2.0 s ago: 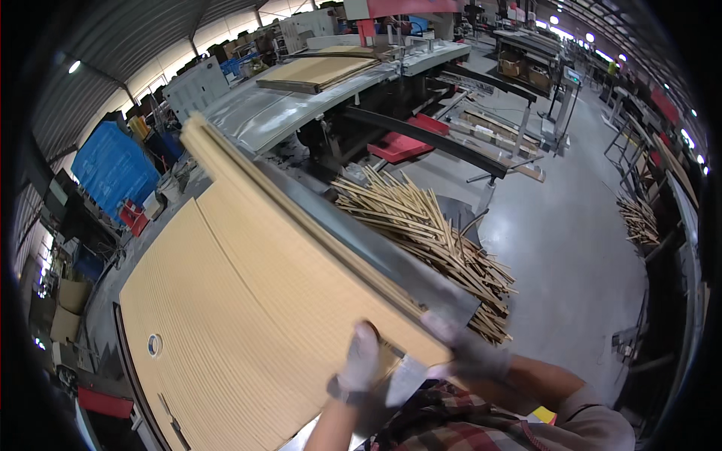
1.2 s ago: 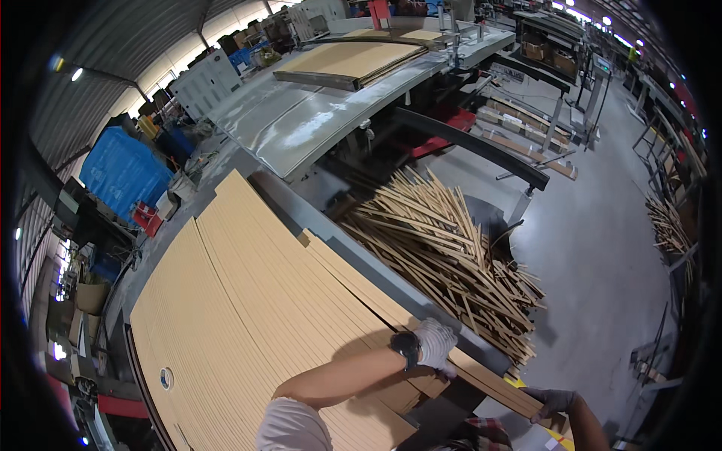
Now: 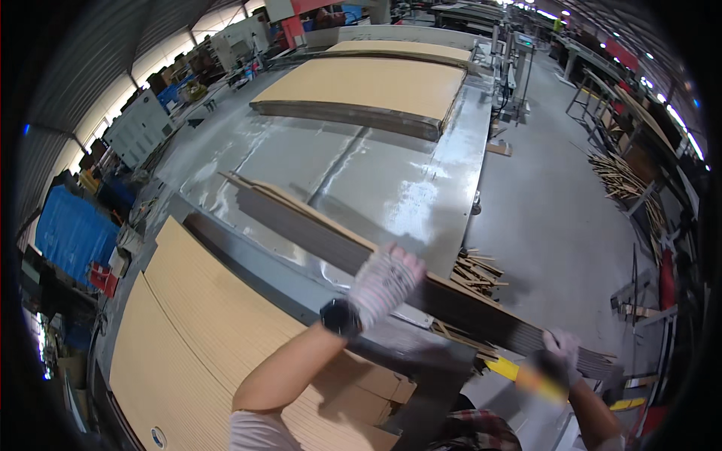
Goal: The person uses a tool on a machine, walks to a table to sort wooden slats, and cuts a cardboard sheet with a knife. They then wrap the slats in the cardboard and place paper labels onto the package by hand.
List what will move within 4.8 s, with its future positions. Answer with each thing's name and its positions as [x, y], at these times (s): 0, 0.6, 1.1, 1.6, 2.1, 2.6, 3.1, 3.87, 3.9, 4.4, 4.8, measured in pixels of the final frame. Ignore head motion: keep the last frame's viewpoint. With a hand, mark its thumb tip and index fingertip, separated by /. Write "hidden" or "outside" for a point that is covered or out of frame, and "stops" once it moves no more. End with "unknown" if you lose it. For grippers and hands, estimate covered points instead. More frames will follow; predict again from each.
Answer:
bundle of tan wooden slats: [412, 288] [450, 305] [442, 312] [374, 360] [291, 302] [314, 317] [288, 307] [271, 291] stops
long knife with dark handle: outside outside outside outside outside outside outside outside outside outside [419, 385]
left hand: [405, 294]/[417, 265] [434, 312]/[442, 277] [421, 318]/[429, 287] [368, 365]/[367, 344] [284, 275]/[270, 281] [316, 294]/[296, 303] [360, 322]/[342, 325] outside outside outside [376, 358]/[346, 330]
right hand: [542, 356]/[545, 337] [543, 366]/[543, 341] [549, 370]/[548, 345] [520, 412]/[498, 394] [318, 329]/[333, 313] [459, 378]/[472, 360] [392, 345]/[386, 349] [461, 386]/[456, 380] [447, 406]/[442, 401] outside [424, 405]/[429, 395]

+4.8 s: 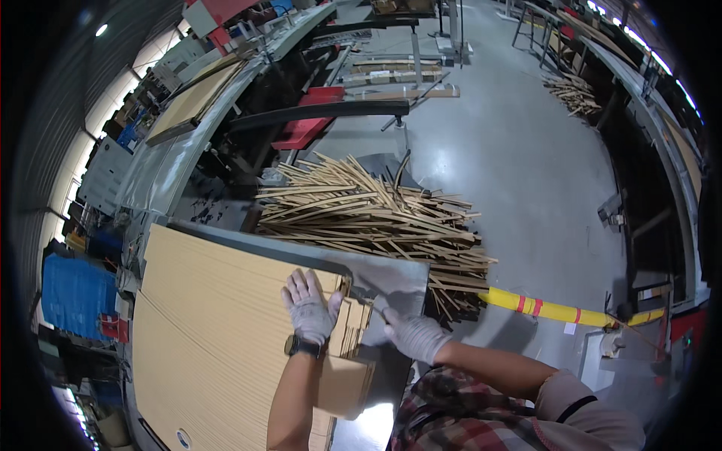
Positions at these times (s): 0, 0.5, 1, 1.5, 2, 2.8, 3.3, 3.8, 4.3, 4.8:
long knife with dark handle: [384, 312] [378, 325] [371, 309] [373, 303] [379, 319] [376, 317] [379, 310] [466, 264] [334, 307] [330, 299]
left hand: [337, 294]/[303, 273] [336, 302]/[303, 278] [336, 301]/[305, 277] [335, 302]/[303, 278] [329, 301]/[300, 277] [322, 300]/[294, 279] [323, 297]/[295, 277] [453, 322]/[446, 307] [254, 291]/[234, 285] [280, 278]/[254, 272]
right hand: [393, 331]/[397, 321] [395, 329]/[395, 329] [388, 321]/[389, 322] [393, 325]/[395, 323] [397, 338]/[396, 335] [390, 329]/[389, 332] [394, 325]/[396, 321] [454, 285]/[454, 269] [353, 323]/[359, 312] [350, 320]/[347, 313]

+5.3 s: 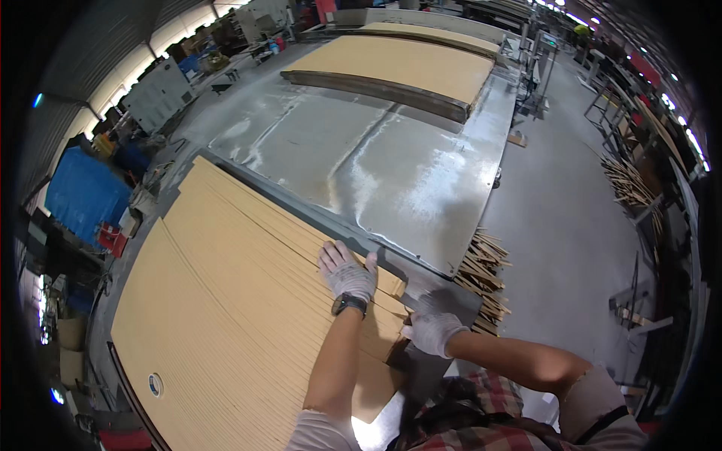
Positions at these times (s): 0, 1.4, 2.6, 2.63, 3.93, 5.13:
long knife with dark handle: [403, 319] [420, 306] [410, 315] [409, 316] [433, 345] [430, 322]
bundle of tan wooden slats: [291, 248] [291, 248] [291, 248] [291, 248] hidden [321, 257]
right hand: [408, 328]/[419, 324] [425, 331]/[431, 330] [409, 330]/[415, 324] [407, 332]/[413, 326] [442, 353]/[451, 349] [436, 336]/[446, 334]

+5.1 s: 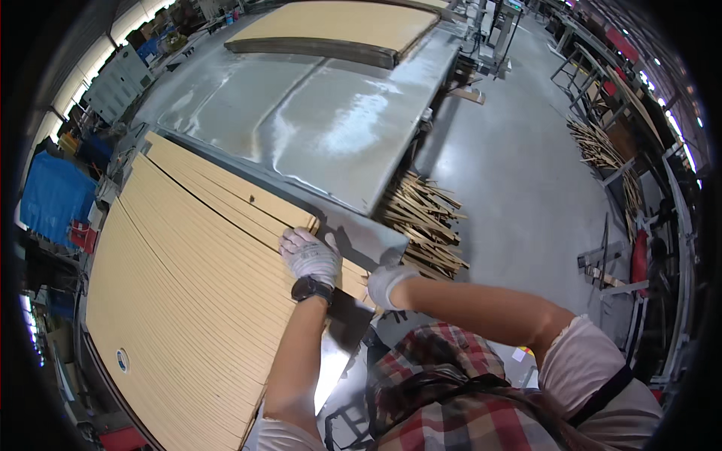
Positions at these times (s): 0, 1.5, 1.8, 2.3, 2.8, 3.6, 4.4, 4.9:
long knife with dark handle: [368, 278] [380, 296] [375, 298] [482, 331] [381, 341] outside outside outside
bundle of tan wooden slats: [254, 220] [261, 233] [255, 236] [252, 230] [218, 209] stops
left hand: [325, 235]/[294, 227] [310, 239]/[284, 232] [306, 243]/[282, 236] [311, 236]/[288, 232] [331, 439]/[325, 436] outside outside [193, 450]/[173, 435]
right hand: [375, 294]/[389, 291] [393, 310]/[397, 300] [379, 309]/[389, 303] [489, 340]/[492, 338] [399, 359]/[396, 350] outside outside outside

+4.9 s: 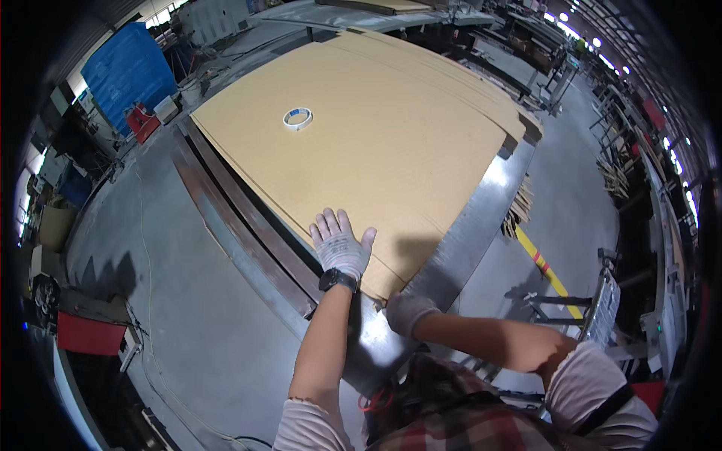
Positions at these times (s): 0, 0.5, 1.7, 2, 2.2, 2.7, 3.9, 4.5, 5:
long knife with dark handle: [386, 306] [382, 303] [414, 295] [392, 288] [446, 311] [413, 257] [449, 257] [466, 235] [489, 262]
right hand: [391, 319]/[398, 308] [392, 315]/[401, 314] [419, 314]/[430, 307] [401, 300]/[407, 296] [442, 313]/[447, 307] [430, 277]/[437, 278] [454, 268]/[461, 269] [475, 248]/[480, 251] [491, 271]/[492, 264]

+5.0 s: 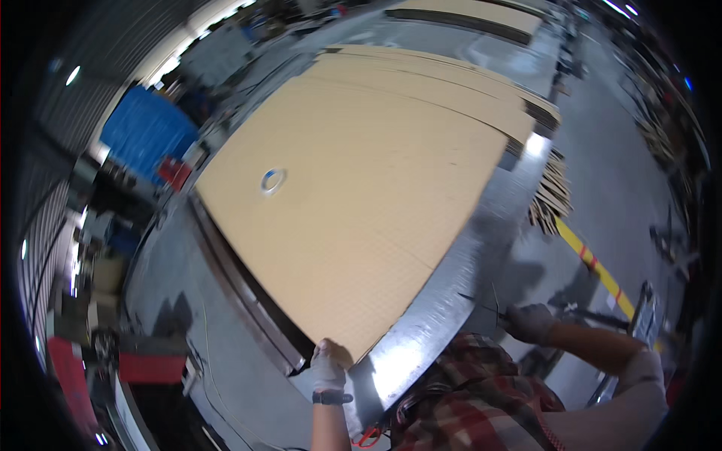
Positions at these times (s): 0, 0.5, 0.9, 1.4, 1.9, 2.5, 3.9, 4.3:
long knife with dark handle: [494, 311] [393, 207] stops
bundle of thin offcut strips: [257, 282] [269, 278] [269, 281] [277, 332] [331, 255] [573, 67] [534, 35] [521, 86]
bundle of tan wooden slats: [446, 73] [446, 73] [446, 73] [446, 73] [446, 73] [446, 73] [483, 113] [483, 110]
left hand: [326, 340]/[334, 345] [336, 329]/[338, 325] [341, 328]/[349, 323] [377, 417]/[387, 409] [379, 256]/[389, 226] [581, 162]/[578, 166] [542, 144]/[524, 147] [544, 139]/[525, 144]
right hand: [495, 322]/[503, 309] [368, 341]/[370, 345] [354, 337]/[356, 331] [349, 374]/[359, 362] [537, 366]/[544, 322] [620, 153]/[621, 132] [639, 148]/[626, 139] [571, 136]/[565, 131]

